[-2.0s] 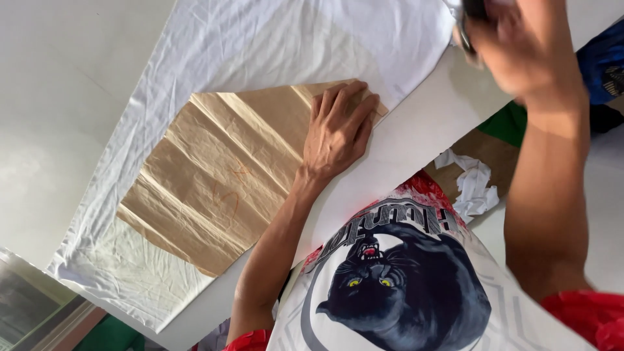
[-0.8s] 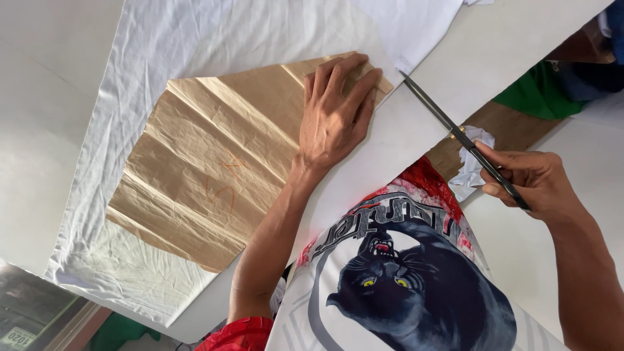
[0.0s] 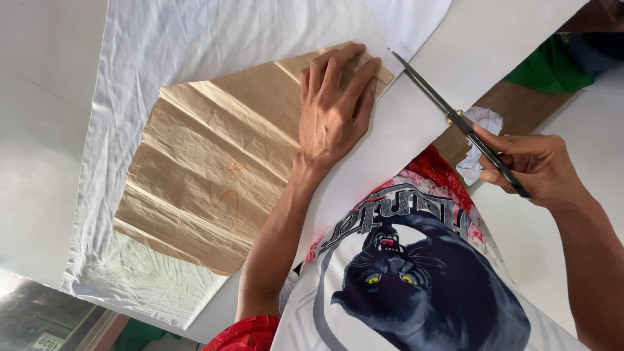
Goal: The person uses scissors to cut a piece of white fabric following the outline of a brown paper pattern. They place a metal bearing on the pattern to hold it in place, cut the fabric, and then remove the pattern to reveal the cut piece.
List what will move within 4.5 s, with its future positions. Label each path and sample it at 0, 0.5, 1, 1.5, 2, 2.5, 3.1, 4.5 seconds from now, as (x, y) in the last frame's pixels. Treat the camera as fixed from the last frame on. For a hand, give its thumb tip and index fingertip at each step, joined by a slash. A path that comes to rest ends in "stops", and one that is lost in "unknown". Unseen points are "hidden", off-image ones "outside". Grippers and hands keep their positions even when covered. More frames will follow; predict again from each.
black tailor's scissors: (455, 118) (447, 120) (441, 119) (433, 119) (425, 117) (418, 109) (415, 98) (400, 32)
right hand: (483, 179)/(478, 127) (467, 183)/(468, 136) (458, 183)/(459, 135) (443, 185)/(448, 137) (429, 182)/(440, 132) (420, 175)/(431, 126) (414, 166)/(426, 116) (400, 110)/(411, 59)

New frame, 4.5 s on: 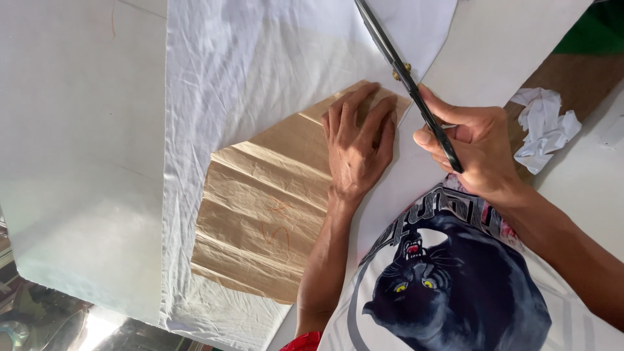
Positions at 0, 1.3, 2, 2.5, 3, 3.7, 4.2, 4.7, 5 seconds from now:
black tailor's scissors: (402, 71) (374, 7) outside (448, 5) (464, 30) stops
white fabric offcut: hidden (422, 4) (393, 14) (428, 2) (450, 7) stops
left hand: (388, 111)/(393, 101) (386, 111)/(392, 102) (378, 130)/(389, 118) (379, 122)/(392, 113) (389, 123)/(403, 98) (385, 122)/(400, 95) (386, 118)/(393, 104) (387, 117)/(397, 96) (386, 116)/(393, 93)
right hand: (417, 138)/(419, 89) (377, 83)/(383, 30) (394, 51)/outside (464, 10)/(484, 22) (437, 71)/(442, 73) (403, 90)/(414, 90) (405, 93)/(415, 93) (418, 112)/(412, 107) (419, 112)/(409, 104)

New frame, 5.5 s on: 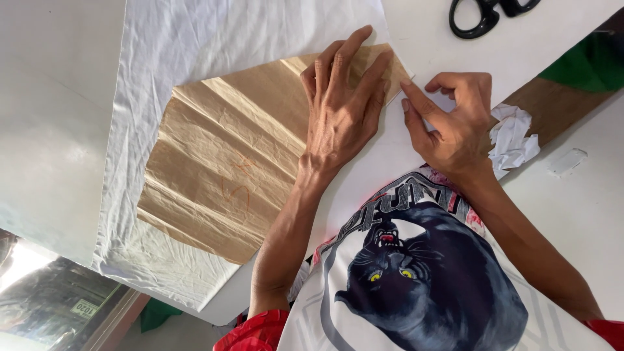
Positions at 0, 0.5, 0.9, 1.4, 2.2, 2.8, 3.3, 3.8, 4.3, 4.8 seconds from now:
brown paper pattern: (246, 156) (247, 156) (246, 157) (247, 158) (247, 161) (247, 161) (266, 134) (264, 145) stops
left hand: (379, 78)/(390, 56) (391, 80)/(386, 56) (393, 82)/(386, 58) (394, 81)/(387, 56) (384, 80)/(383, 56) (311, 106)/(298, 90) (221, 240)/(215, 249) (201, 252)/(204, 261) (209, 244)/(207, 248) (227, 260)/(198, 253)
right hand: (411, 95)/(401, 81) (409, 94)/(402, 80) (408, 94)/(402, 79) (410, 93)/(402, 77) (393, 89)/(411, 91) (395, 103)/(412, 96) (437, 49)/(441, 22) (430, 59)/(433, 32) (425, 69)/(428, 52) (428, 67)/(429, 48)

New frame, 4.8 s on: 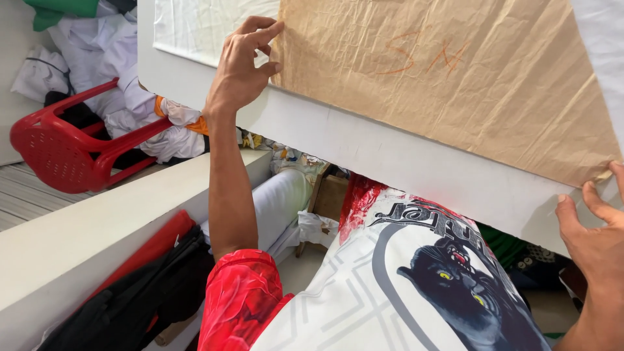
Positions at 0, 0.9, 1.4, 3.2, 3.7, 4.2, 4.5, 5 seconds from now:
brown paper pattern: (439, 63) (436, 62) (447, 51) stops
metal ball bearing: hidden hidden hidden hidden (393, 60) (388, 75) (393, 69) (401, 69)
right hand: (567, 195)/(583, 190) (572, 195)/(583, 189) (587, 188)/(593, 191) (583, 194)/(604, 185) (541, 176)/(567, 191) (541, 172)/(571, 187) (541, 177)/(576, 187) (563, 182)/(580, 189)

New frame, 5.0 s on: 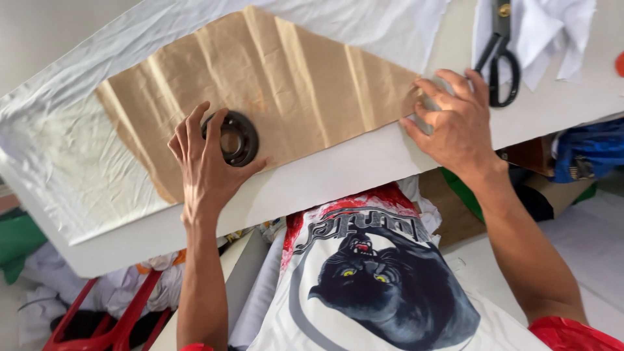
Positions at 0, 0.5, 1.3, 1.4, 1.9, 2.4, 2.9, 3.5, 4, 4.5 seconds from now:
left hand: (267, 157)/(232, 110) (364, 99)/(341, 60) (332, 69)/(289, 32) (330, 66)/(285, 28) (328, 65)/(286, 28) (331, 63)/(287, 28) (405, 98)/(395, 74) (416, 90)/(413, 77) (413, 83)/(416, 74) (418, 90)/(417, 72)
right hand: (401, 120)/(419, 114) (418, 105)/(420, 106) (413, 99)/(415, 100) (414, 100)/(415, 100) (410, 113)/(420, 96) (399, 126)/(406, 103) (428, 108)/(430, 98) (481, 77)/(501, 36) (479, 76)/(515, 13) (479, 76)/(512, 12)

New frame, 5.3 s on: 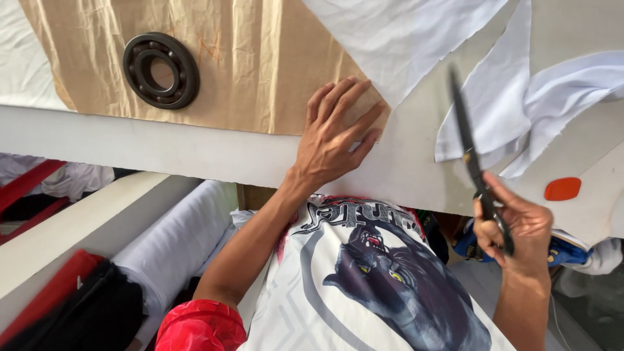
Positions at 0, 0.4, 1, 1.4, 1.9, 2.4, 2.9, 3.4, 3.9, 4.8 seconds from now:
black tailor's scissors: (470, 156) (442, 176) (437, 161) (438, 163) (432, 156) (428, 150) (427, 142) (424, 136) (420, 128) (409, 118)
left hand: (377, 125)/(383, 106) (377, 124)/(380, 106) (376, 122)/(378, 105) (376, 120)/(375, 103) (377, 120)/(372, 102) (374, 121)/(370, 103) (373, 118)/(364, 109) (371, 116)/(363, 109) (371, 115)/(362, 110) (333, 84)/(345, 76)
right hand: (476, 216)/(491, 170) (473, 217)/(462, 186) (456, 215)/(456, 173) (453, 215)/(455, 172) (448, 210)/(450, 167) (444, 206)/(446, 163) (444, 195)/(442, 152) (441, 190)/(441, 146) (438, 183)/(436, 137) (428, 176)/(426, 131)

